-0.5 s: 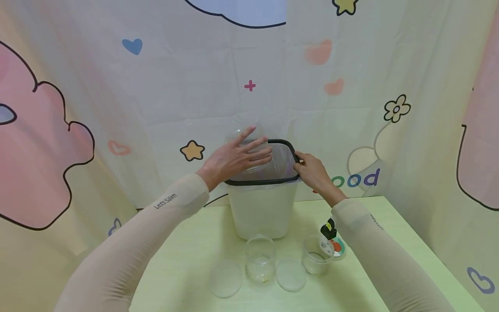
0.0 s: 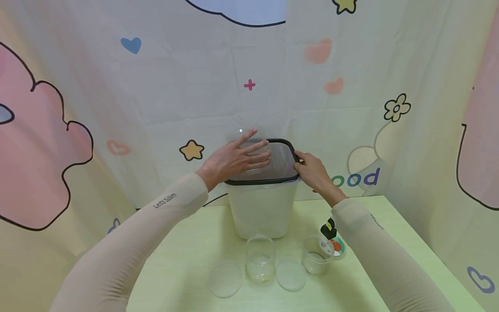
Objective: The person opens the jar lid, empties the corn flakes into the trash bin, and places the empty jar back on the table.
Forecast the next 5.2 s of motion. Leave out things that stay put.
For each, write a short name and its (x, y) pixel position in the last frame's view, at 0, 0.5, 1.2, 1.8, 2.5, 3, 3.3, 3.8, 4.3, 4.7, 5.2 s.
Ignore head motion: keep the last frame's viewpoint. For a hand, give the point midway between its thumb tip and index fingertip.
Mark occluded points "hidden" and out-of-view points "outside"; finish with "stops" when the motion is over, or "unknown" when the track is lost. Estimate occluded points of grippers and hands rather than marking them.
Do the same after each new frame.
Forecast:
clear plastic jar: (248, 146) (249, 144) (248, 148) (241, 143) (229, 136) (216, 142) (206, 152) (202, 167) (198, 181) (199, 196) (202, 213)
right hand: (294, 157) (294, 157) (294, 157) (294, 156) (293, 156) (293, 155) (292, 156) (291, 153) (287, 161) (285, 183) (281, 209)

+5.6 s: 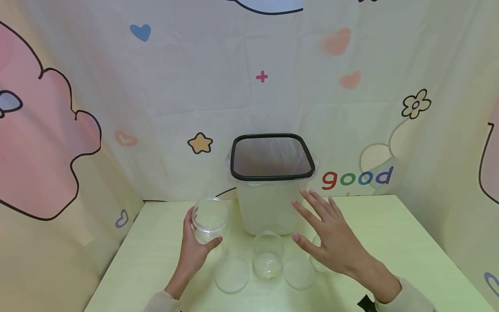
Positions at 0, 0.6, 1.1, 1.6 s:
clear plastic jar: (211, 221) (213, 230) (215, 233) (216, 237)
left hand: (212, 218) (213, 225) (215, 229) (215, 232)
right hand: (291, 216) (290, 227) (290, 232) (290, 237)

